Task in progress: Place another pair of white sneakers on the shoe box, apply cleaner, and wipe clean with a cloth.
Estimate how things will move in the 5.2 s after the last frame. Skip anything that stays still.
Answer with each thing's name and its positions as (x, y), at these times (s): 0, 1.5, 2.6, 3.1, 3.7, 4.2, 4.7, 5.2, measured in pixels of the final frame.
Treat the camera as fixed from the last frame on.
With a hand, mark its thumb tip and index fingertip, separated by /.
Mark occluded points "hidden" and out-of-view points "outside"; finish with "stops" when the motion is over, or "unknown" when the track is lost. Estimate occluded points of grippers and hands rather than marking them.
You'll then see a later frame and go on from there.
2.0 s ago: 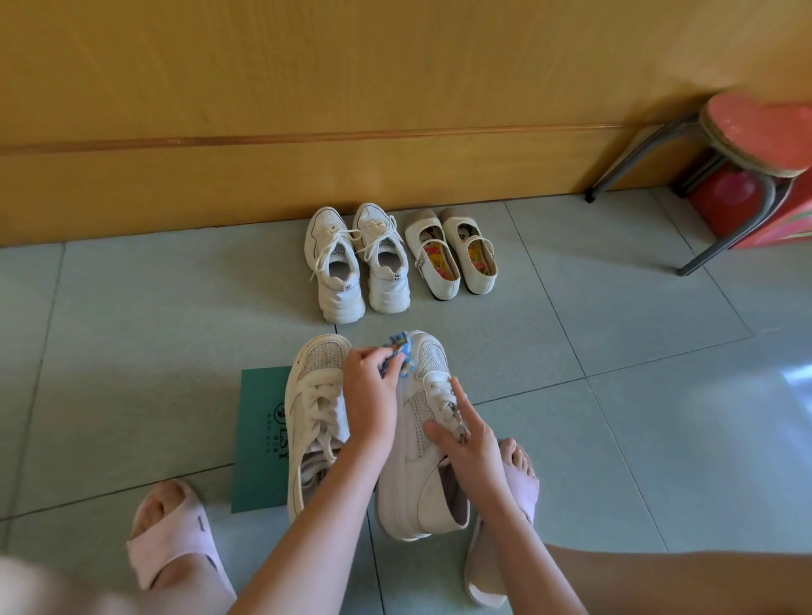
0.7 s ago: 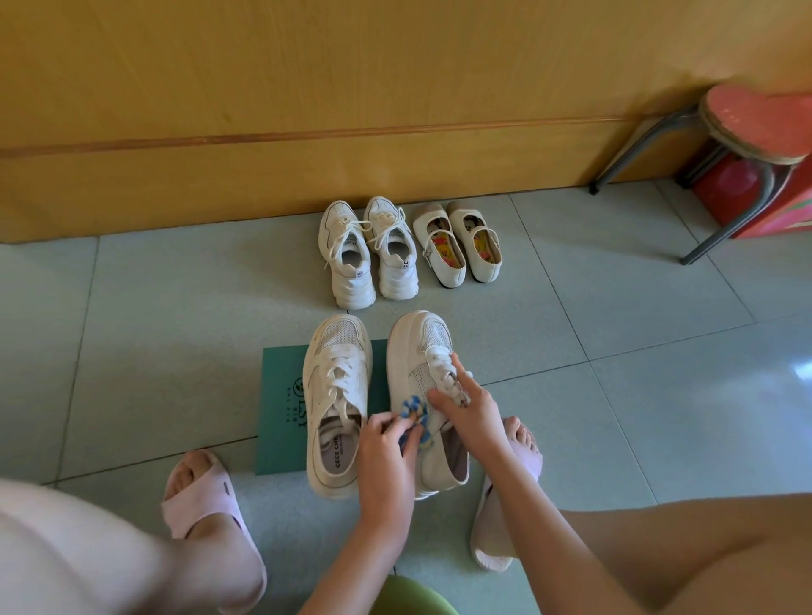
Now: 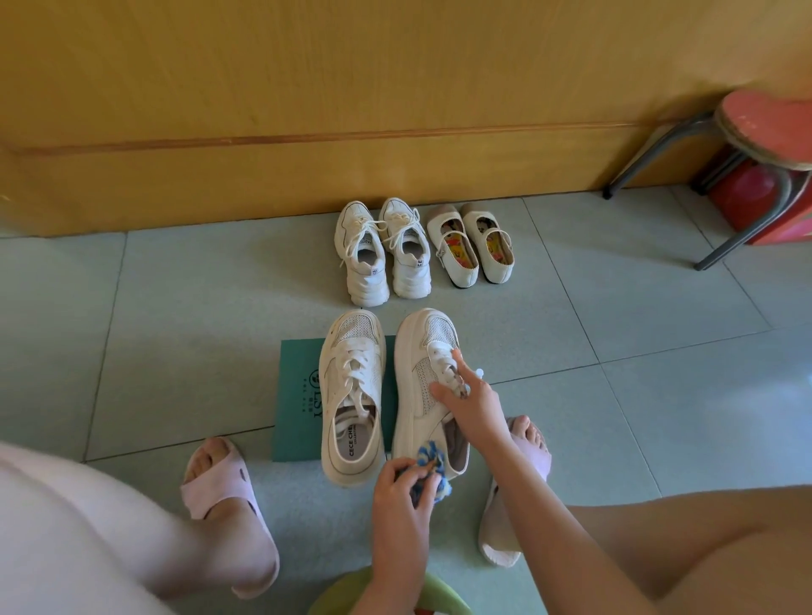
blue and white cloth: (431, 467) (396, 351) (335, 302) (367, 314) (369, 360) (345, 302) (364, 311) (367, 341)
white mesh sneaker: (428, 391) (404, 391) stops
left hand: (437, 473)/(429, 466) (360, 352)/(334, 341) (336, 375)/(322, 359) (332, 375)/(318, 355) (331, 371)/(313, 355) (327, 373)/(317, 364) (332, 370)/(319, 361) (326, 367)/(314, 362)
right hand: (433, 383)/(455, 345) (395, 349)/(402, 326) (340, 291)/(344, 306) (375, 314)/(361, 302) (370, 368)/(359, 363) (361, 300)/(342, 301) (358, 318)/(361, 314) (363, 353)/(362, 350)

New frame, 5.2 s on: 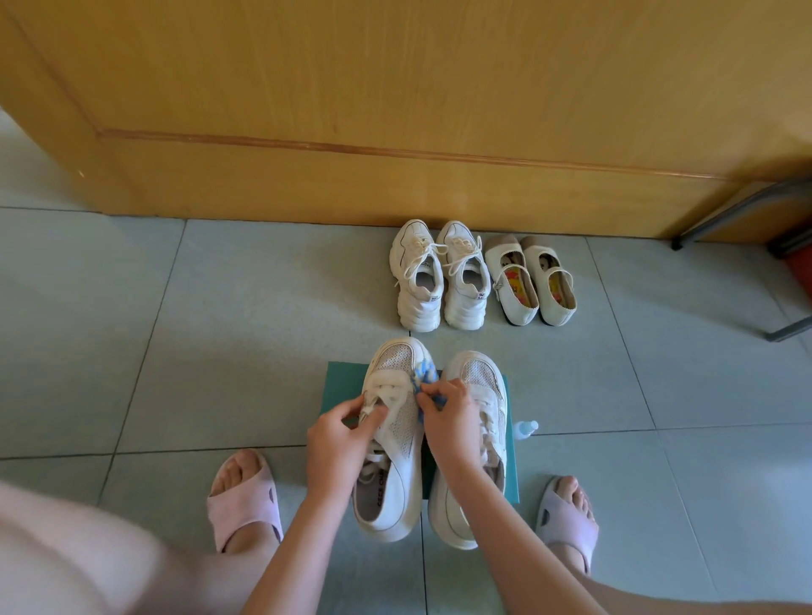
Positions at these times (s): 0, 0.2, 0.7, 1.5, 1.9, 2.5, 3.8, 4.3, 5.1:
blue and white cloth: (428, 379) (427, 397) (381, 348) (431, 369) (431, 324) (421, 348) (416, 433) (401, 535) (403, 516)
left hand: (386, 404)/(369, 394) (388, 404)/(371, 393) (392, 404)/(379, 403) (386, 404)/(371, 397) (376, 404)/(366, 399) (373, 405)/(367, 402) (372, 404)/(363, 407) (374, 406)/(366, 411) (385, 407)/(369, 424)
right hand: (423, 392)/(420, 387) (426, 391)/(426, 387) (374, 344)/(383, 349) (433, 370)/(421, 369) (439, 319)/(437, 294) (412, 369)/(409, 361) (412, 440)/(410, 415) (396, 536)/(389, 519) (395, 537)/(384, 518)

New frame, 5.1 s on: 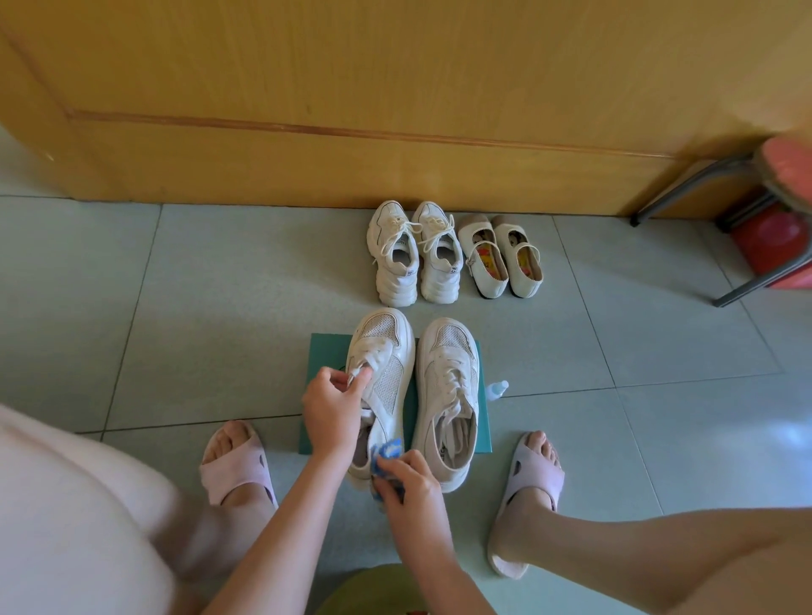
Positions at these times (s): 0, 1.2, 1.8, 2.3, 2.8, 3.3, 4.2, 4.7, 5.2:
blue and white cloth: (386, 460) (356, 293) (376, 307) (355, 336) (347, 376) (358, 353) (384, 302) (354, 335) (348, 387)
left hand: (366, 367)/(352, 382) (362, 283)/(357, 279) (386, 305)/(383, 309) (364, 335)/(358, 331) (354, 368)/(351, 365) (368, 354)/(361, 348) (389, 304)/(379, 312) (359, 336)/(359, 338) (356, 390)/(354, 384)
right hand: (378, 478)/(369, 463) (358, 353)/(408, 323) (376, 359)/(410, 321) (375, 361)/(406, 321) (374, 360)/(405, 322) (375, 360)/(406, 323) (382, 361)/(407, 332) stops

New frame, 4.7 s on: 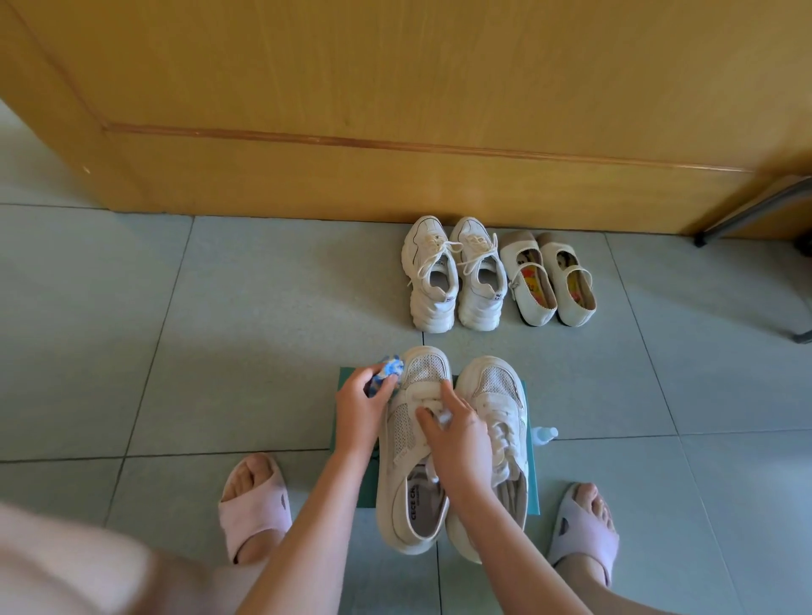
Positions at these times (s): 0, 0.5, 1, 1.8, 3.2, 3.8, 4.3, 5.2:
blue and white cloth: (387, 373) (378, 442) (377, 419) (387, 540) (346, 494) (356, 484) stops
left hand: (393, 375)/(392, 375) (388, 438)/(386, 430) (388, 401)/(389, 400) (396, 499)/(395, 488) (360, 455)/(352, 437) (416, 454)/(410, 440) (401, 461)/(395, 439) (413, 418)/(417, 423)
right hand: (419, 406)/(447, 373) (421, 408)/(446, 374) (405, 447)/(441, 389) (415, 445)/(435, 394) (424, 459)/(440, 440) (432, 470)/(439, 454) (411, 459)/(423, 454) (468, 340)/(467, 323)

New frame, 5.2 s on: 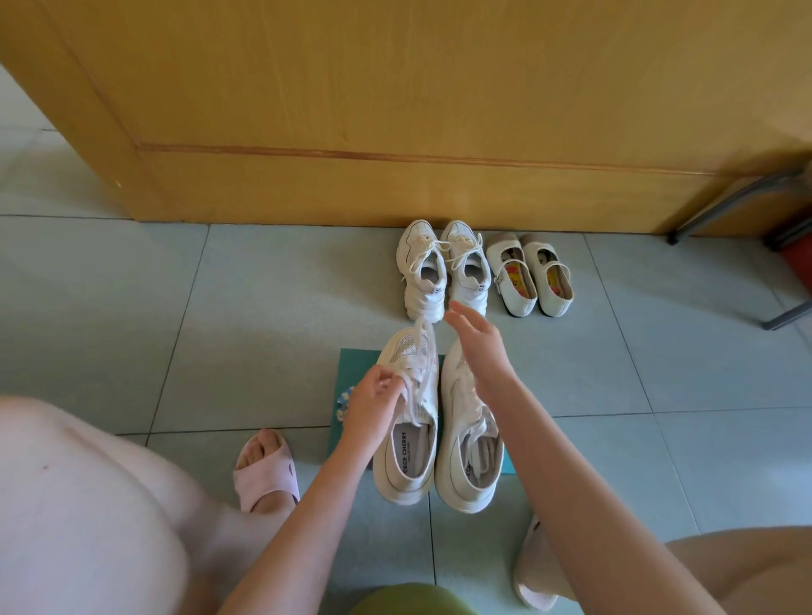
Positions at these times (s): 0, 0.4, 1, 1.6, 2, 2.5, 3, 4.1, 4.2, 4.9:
left hand: (402, 380)/(406, 385) (410, 299)/(412, 306) (430, 388)/(399, 385) (420, 381)/(416, 376) (426, 372)/(418, 370) (420, 368)/(419, 378) (425, 375)/(422, 375) (423, 383)/(419, 372) (420, 384)/(418, 373) (396, 369)/(396, 374)
right hand: (446, 310)/(447, 300) (433, 383)/(426, 386) (429, 367)/(428, 373) (422, 359)/(424, 363) (415, 357)/(418, 357) (430, 373)/(434, 369) (418, 411)/(423, 418) (461, 355)/(454, 357) (501, 351)/(477, 347) (441, 391)/(445, 389)

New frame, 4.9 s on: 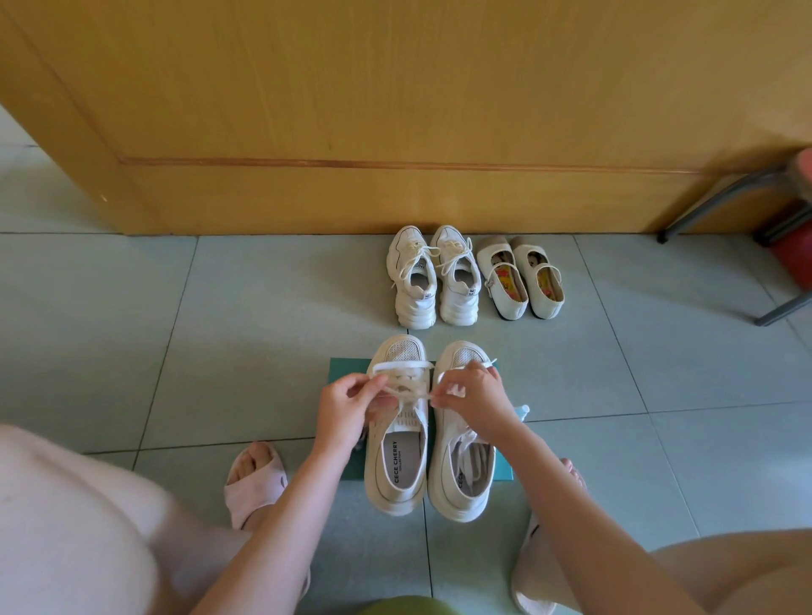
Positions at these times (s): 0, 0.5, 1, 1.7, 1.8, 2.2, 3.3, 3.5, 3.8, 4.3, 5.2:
left hand: (384, 378)/(384, 383) (400, 396)/(394, 387) (387, 400)/(383, 411) (400, 370)/(415, 385) (407, 376)/(419, 391) (421, 378)/(424, 390) (403, 375)/(415, 376) (409, 388)/(411, 381) (405, 391)/(407, 384) (405, 392)/(411, 385) (394, 382)/(399, 373)
right hand: (430, 399)/(434, 397) (416, 407)/(423, 404) (429, 400)/(436, 403) (405, 379)/(415, 384) (398, 374)/(411, 381) (402, 357)/(402, 366) (403, 395)/(411, 397) (406, 400)/(410, 391) (400, 398)/(400, 398) (422, 393)/(407, 374) (417, 400)/(423, 405)

